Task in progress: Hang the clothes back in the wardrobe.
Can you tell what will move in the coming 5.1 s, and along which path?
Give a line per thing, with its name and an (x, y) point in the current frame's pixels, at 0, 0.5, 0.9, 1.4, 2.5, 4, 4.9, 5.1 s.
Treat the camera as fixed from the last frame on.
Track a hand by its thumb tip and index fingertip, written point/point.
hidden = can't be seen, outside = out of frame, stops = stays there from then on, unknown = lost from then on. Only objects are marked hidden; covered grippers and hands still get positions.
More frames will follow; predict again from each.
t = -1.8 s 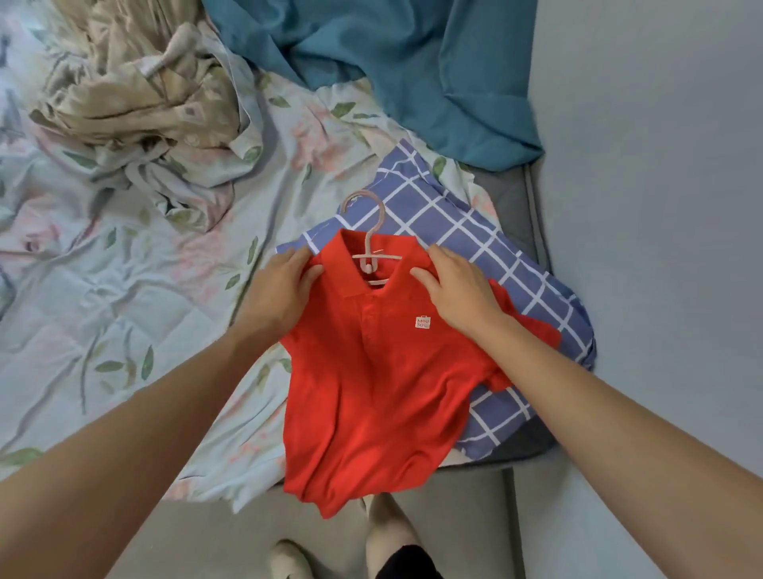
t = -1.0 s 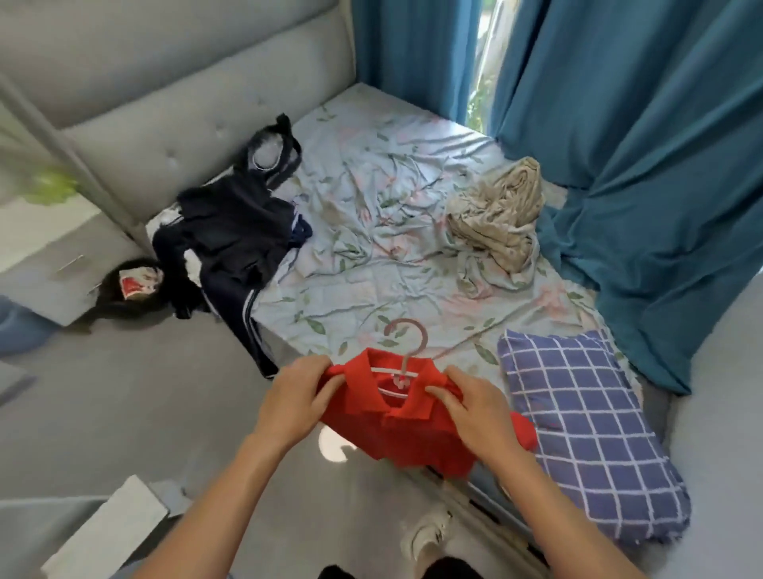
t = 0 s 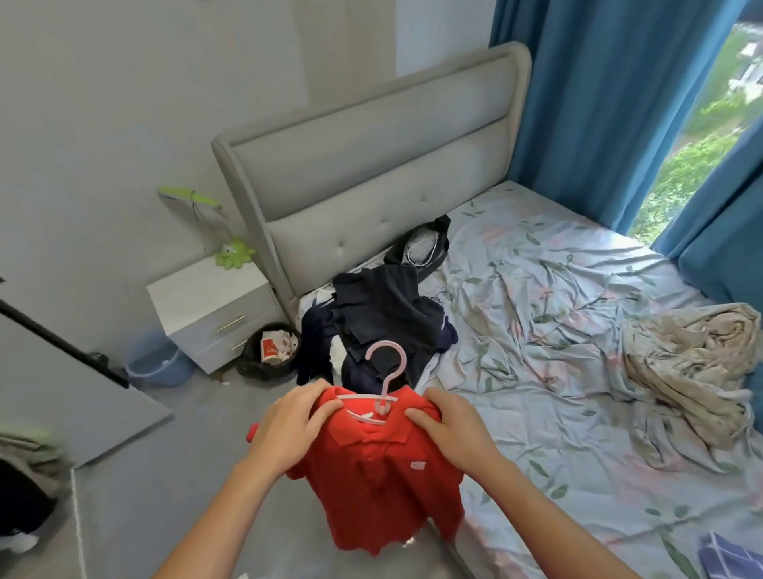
red polo shirt on pink hanger: (376, 472) (325, 335) (336, 297) (368, 285) (380, 305) (164, 349) outside outside
black garment on peach hanger: (387, 313) (387, 313) (387, 313) (387, 313) (387, 313) (71, 514) outside outside
left hand: (338, 397)/(337, 399) (320, 292)/(316, 296) (335, 254)/(330, 256) (386, 255)/(382, 254) (406, 275)/(403, 271) (86, 324)/(76, 333) outside outside
right hand: (409, 408)/(430, 419) (365, 318)/(374, 329) (369, 283)/(376, 295) (410, 279)/(413, 287) (420, 294)/(429, 299) (143, 302)/(164, 283) outside outside

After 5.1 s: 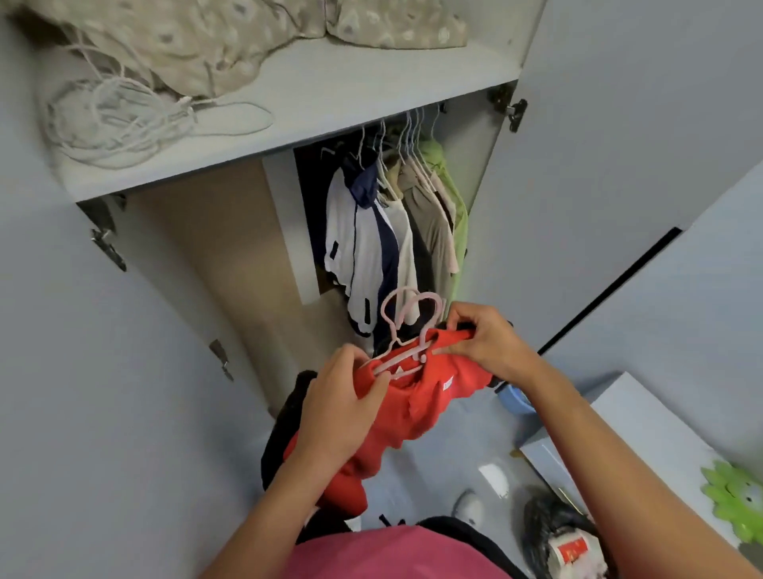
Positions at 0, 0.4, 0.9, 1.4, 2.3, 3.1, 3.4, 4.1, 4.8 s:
red polo shirt on pink hanger: (399, 412) (438, 354) (364, 324) (356, 274) (371, 224) (364, 225) (365, 223) (364, 238) (364, 238)
black garment on peach hanger: (286, 430) (327, 360) (343, 246) (291, 322) (322, 274) (325, 265) (319, 263) (267, 270) (244, 257)
left hand: (387, 370)/(373, 369) (390, 318)/(371, 322) (301, 276)/(295, 302) (255, 280)/(257, 291) (273, 227)/(277, 244) (278, 220)/(282, 234) (268, 222)/(273, 238) (210, 213)/(214, 225) (222, 278)/(193, 250)
right hand: (431, 351)/(457, 337) (434, 299)/(456, 284) (392, 267)/(410, 257) (370, 236)/(389, 234) (340, 169)/(361, 177) (366, 208)/(345, 188) (366, 206)/(352, 188) (249, 223)/(206, 205) (191, 229)/(176, 212)

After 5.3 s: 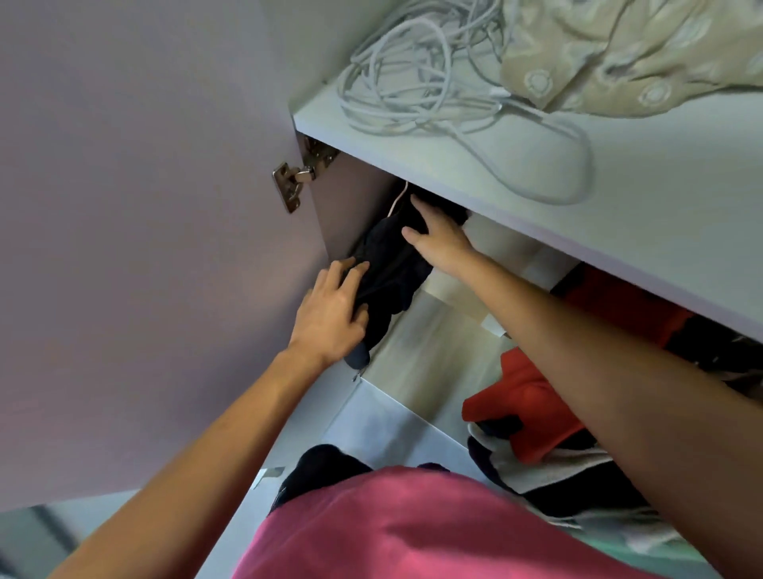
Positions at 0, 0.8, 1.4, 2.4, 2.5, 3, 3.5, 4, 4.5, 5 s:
black garment on peach hanger: (387, 269) (378, 285) stops
left hand: (359, 311)/(361, 264) outside outside unknown
right hand: (404, 230)/(414, 198) (198, 567)/(163, 521) outside outside outside outside outside outside outside outside

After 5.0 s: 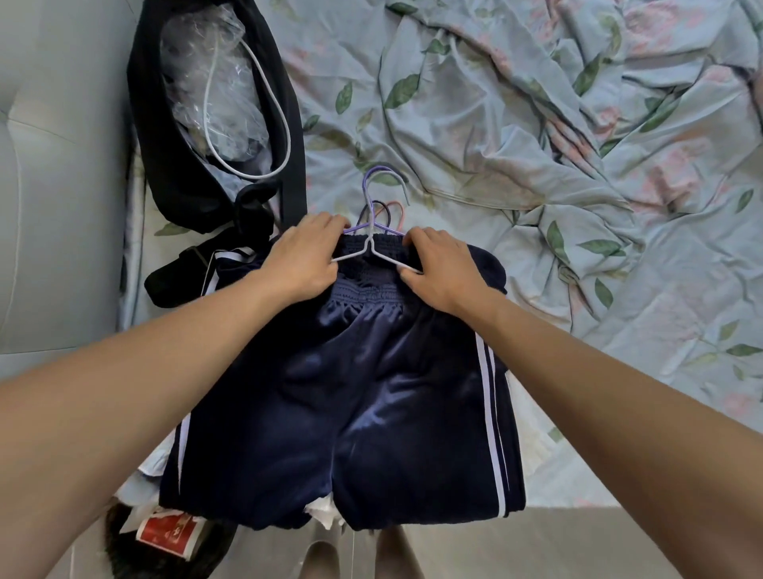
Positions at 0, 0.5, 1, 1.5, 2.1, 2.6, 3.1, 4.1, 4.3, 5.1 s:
navy striped track pants on white hanger: (348, 394) (355, 418) hidden hidden hidden hidden hidden hidden hidden hidden
navy striped track pants on purple hanger: (483, 265) (407, 265) outside hidden hidden hidden hidden hidden hidden hidden
left hand: (324, 261)/(339, 233) (352, 280)/(346, 281) unknown
right hand: (401, 269)/(411, 251) (432, 298)/(430, 293) unknown

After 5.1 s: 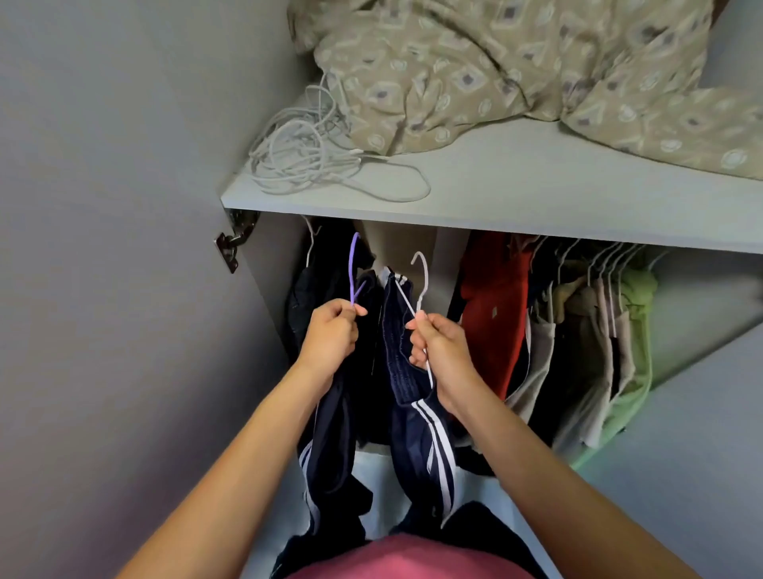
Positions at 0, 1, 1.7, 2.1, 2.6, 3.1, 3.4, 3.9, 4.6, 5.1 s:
navy striped track pants on white hanger: (417, 418) (405, 328) (393, 313) (371, 323) (351, 336) stops
navy striped track pants on purple hanger: (336, 424) (342, 333) (343, 333) (329, 342) (322, 360) stops
left hand: (347, 312)/(365, 315) (336, 251)/(352, 252) (334, 311)/(323, 294) (308, 313)/(300, 312) (308, 359)/(299, 333) (298, 428)/(271, 400) outside unknown
right hand: (417, 315)/(408, 328) (405, 234)/(398, 245) (380, 318)/(404, 275) (358, 312)/(362, 267) (352, 332)/(354, 295) (339, 387)/(324, 360) (267, 563)/(231, 532) outside unknown

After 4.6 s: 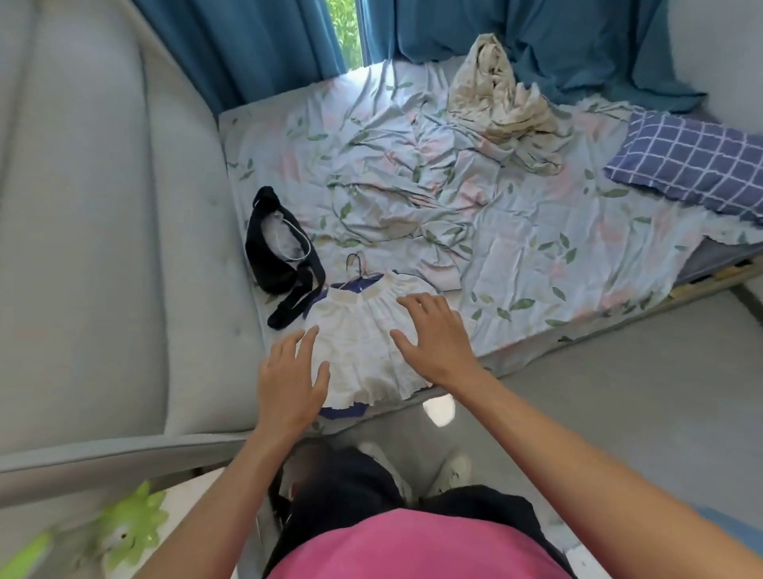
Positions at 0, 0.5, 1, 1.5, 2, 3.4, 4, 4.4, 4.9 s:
white ruffled skirt on dark hanger: (364, 340) (364, 340) (364, 340) (378, 336) (356, 301) outside outside outside outside
blue garment on pink hanger: (358, 284) (358, 284) (358, 284) (364, 285) (337, 328) outside outside outside outside
left hand: (324, 364)/(313, 332) (330, 308)/(322, 291) (345, 291)/(341, 281) (352, 285)/(346, 287) (353, 255)/(339, 257) outside outside outside unknown
right hand: (395, 330)/(402, 303) (378, 286)/(383, 271) (372, 279)/(377, 267) (376, 282)/(381, 279) (380, 258)/(388, 259) outside outside outside unknown

